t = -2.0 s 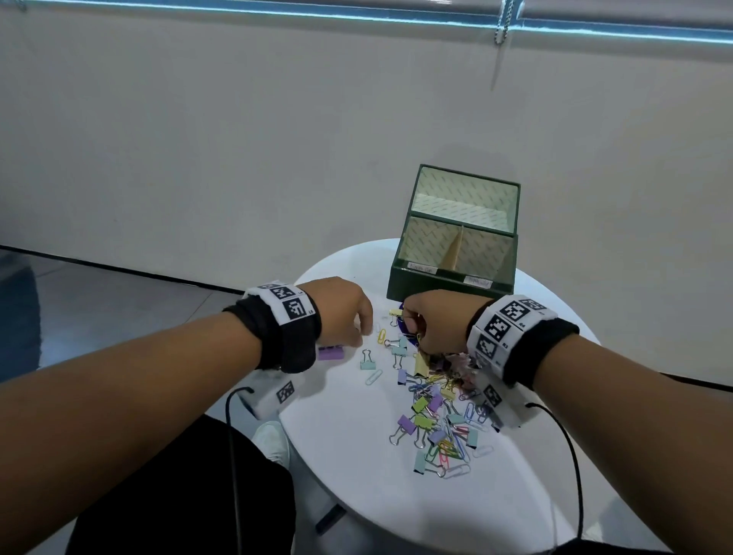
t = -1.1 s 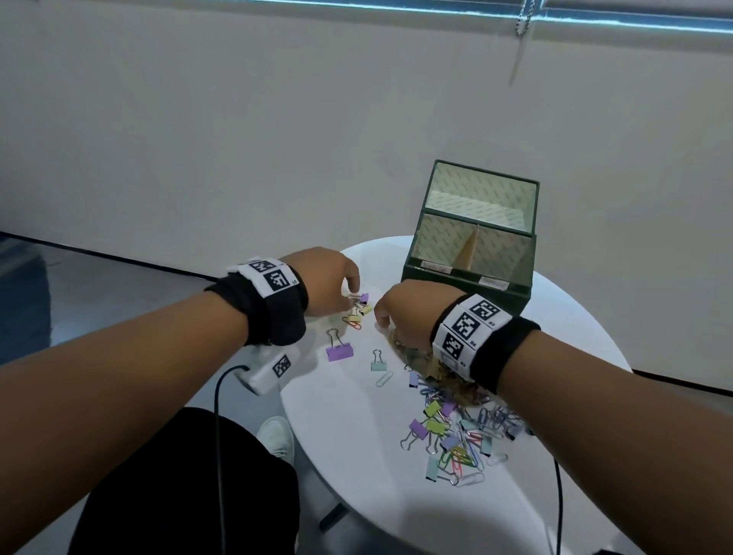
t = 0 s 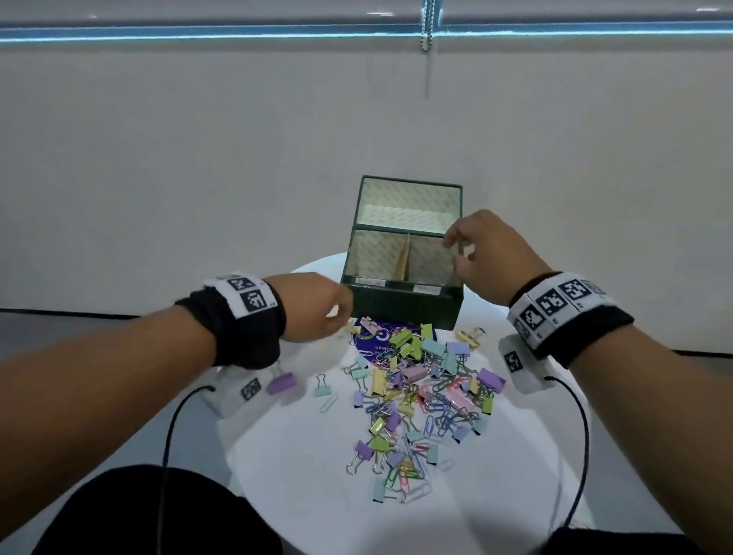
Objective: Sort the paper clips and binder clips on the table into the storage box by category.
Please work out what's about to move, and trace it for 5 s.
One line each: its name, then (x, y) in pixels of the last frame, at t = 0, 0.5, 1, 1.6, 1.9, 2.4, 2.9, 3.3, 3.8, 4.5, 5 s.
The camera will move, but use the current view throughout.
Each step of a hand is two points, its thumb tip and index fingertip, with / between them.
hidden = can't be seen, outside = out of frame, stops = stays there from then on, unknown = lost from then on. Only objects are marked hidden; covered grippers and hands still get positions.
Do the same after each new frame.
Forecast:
left hand: (345, 315)/(341, 322) (440, 270)/(441, 255) (389, 358)/(415, 314) (382, 342)/(396, 322) (374, 335)/(390, 328) (379, 333)/(392, 323) (365, 330)/(354, 333) (368, 333)/(386, 324) (378, 313)/(369, 320) (407, 370)/(406, 383) (397, 332)/(411, 317)
right hand: (457, 256)/(444, 246) (492, 332)/(477, 329) (487, 345)/(464, 350) (461, 355)/(446, 351) (461, 348)/(452, 351) (466, 358)/(446, 350) (467, 355)/(439, 344) (461, 356)/(456, 360) (469, 301)/(467, 290) (470, 356)/(455, 353) (478, 344)/(484, 337)

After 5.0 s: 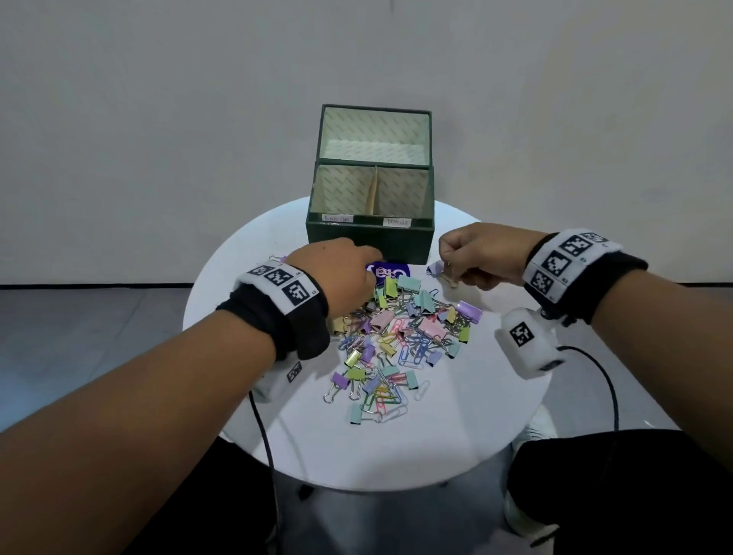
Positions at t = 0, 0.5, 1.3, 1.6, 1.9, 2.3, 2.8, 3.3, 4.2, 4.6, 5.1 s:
left hand: (371, 265)/(384, 251) (387, 275)/(372, 276) (378, 283)/(368, 282) (378, 289)/(369, 281) (362, 256)/(347, 278) (369, 227)/(363, 243) (406, 195)/(400, 189) (335, 246)/(344, 247) (355, 307)/(342, 307) (345, 297)/(343, 299) (340, 299)/(341, 301)
right hand: (452, 272)/(457, 263) (433, 295)/(430, 292) (413, 242)/(417, 249) (412, 297)/(398, 298) (399, 293)/(396, 296) (403, 302)/(409, 296) (414, 293)/(414, 299) (412, 287)/(414, 289) (394, 293)/(389, 295) (385, 277)/(378, 281) (361, 319)/(379, 298)

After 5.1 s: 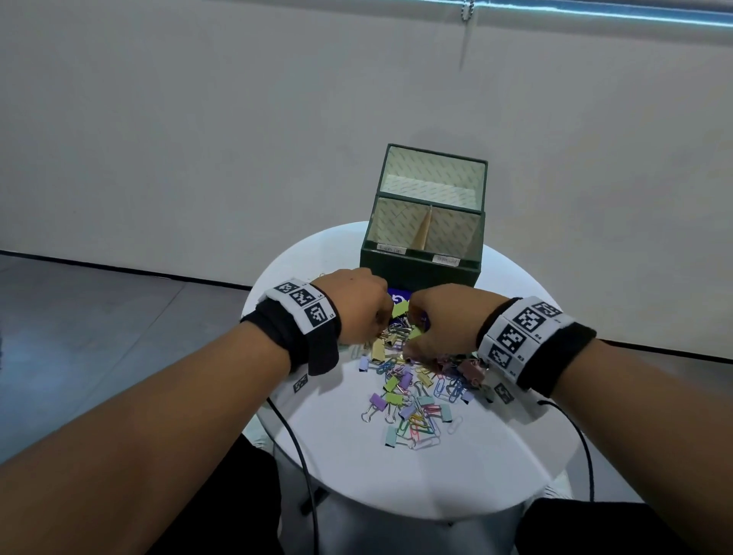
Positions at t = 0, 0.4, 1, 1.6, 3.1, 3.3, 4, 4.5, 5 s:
left hand: (383, 324)/(383, 325) (382, 298)/(391, 289) (379, 338)/(386, 333) (391, 360)/(394, 366) (421, 391)/(434, 379) (414, 364)/(420, 355) (429, 353)/(419, 347) (406, 311)/(399, 320) (428, 370)/(425, 367)
right hand: (402, 346)/(420, 328) (430, 338)/(421, 321) (414, 348)/(399, 342) (429, 339)/(436, 344) (476, 378)/(467, 372) (470, 363)/(459, 363) (460, 380)/(456, 369) (456, 375)/(447, 365) (455, 376)/(440, 355)

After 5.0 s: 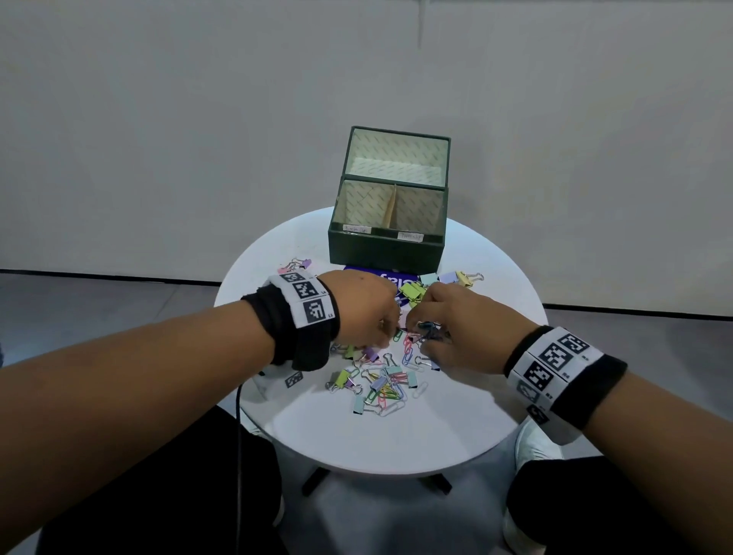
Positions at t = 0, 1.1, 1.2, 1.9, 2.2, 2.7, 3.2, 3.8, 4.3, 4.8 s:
yellow paper clip: hidden hidden hidden hidden (338, 321) (303, 420) (303, 420) (315, 414) (328, 392) (411, 207)
left hand: (393, 341)/(392, 339) (387, 331)/(408, 334) (390, 330)/(404, 333) (359, 289)/(377, 295) (338, 309)/(350, 318) (343, 373)/(336, 362) (329, 401)/(325, 396) (323, 409)/(324, 411) (331, 389)/(331, 382) (405, 199)/(405, 204)
right hand: (418, 345)/(405, 327) (440, 341)/(409, 337) (433, 341)/(413, 339) (433, 318)/(418, 312) (445, 308)/(454, 317) (422, 346)/(433, 345) (439, 317)/(437, 324) (413, 358)/(404, 349) (414, 355)/(415, 347) (426, 350)/(431, 351)

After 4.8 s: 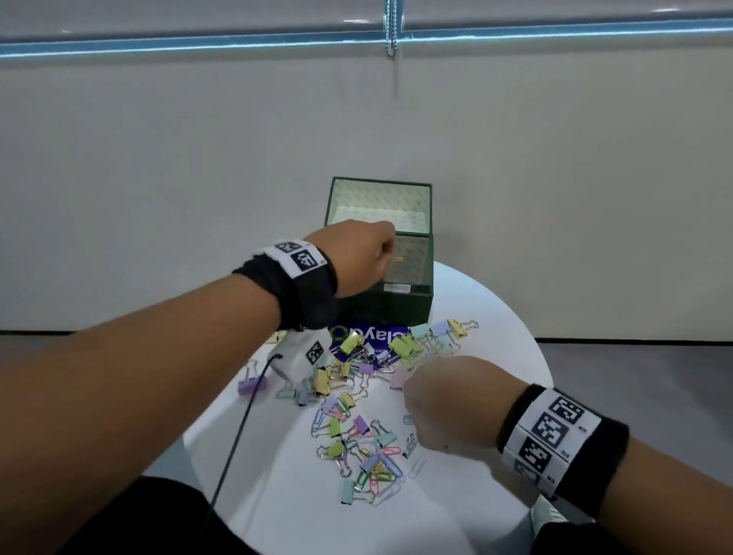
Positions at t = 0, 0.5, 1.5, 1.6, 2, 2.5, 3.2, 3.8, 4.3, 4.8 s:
left hand: (389, 251)/(390, 255) (357, 252)/(378, 242) (345, 408)/(347, 404) (346, 394)/(343, 397) (334, 352)/(351, 352) (333, 383)/(344, 388) (367, 435)/(368, 416) (365, 430)/(358, 411) (353, 397)/(348, 399) (353, 386)/(355, 386)
right hand: (423, 416)/(428, 417) (410, 393)/(416, 399) (424, 363)/(418, 371) (429, 385)/(423, 388) (418, 388)/(422, 391) (385, 403)/(401, 407) (377, 433)/(381, 428) (381, 451)/(360, 425) (389, 412)/(398, 414) (400, 261)/(398, 253)

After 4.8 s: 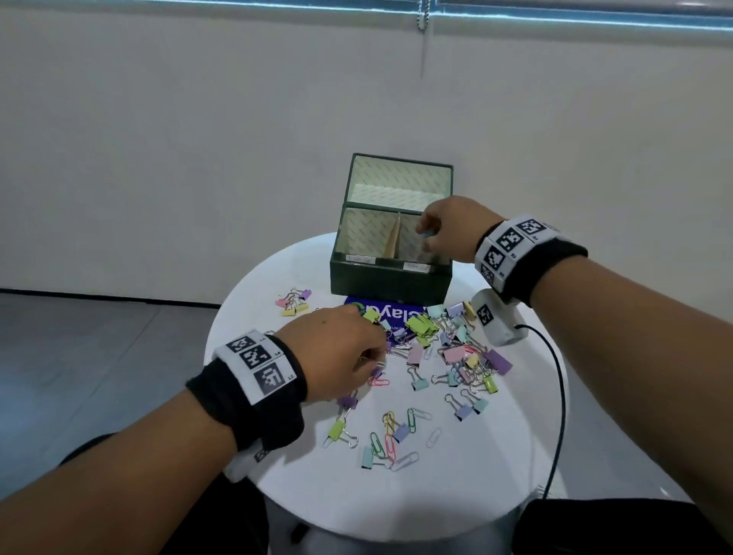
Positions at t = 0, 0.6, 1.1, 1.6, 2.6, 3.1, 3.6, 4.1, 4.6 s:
left hand: (376, 360)/(376, 360) (409, 260)/(408, 264) (396, 294)/(400, 290) (376, 354)/(405, 354) (386, 386)/(389, 368) (372, 350)/(375, 348) (379, 371)/(377, 365) (381, 371)/(384, 359) (389, 368)/(383, 360)
right hand: (423, 242)/(421, 233) (481, 364)/(476, 358) (502, 341)/(486, 342) (473, 346)/(454, 332) (473, 341)/(473, 349) (486, 331)/(496, 349) (473, 368)/(468, 357) (473, 378)/(459, 362) (462, 335)/(467, 339)

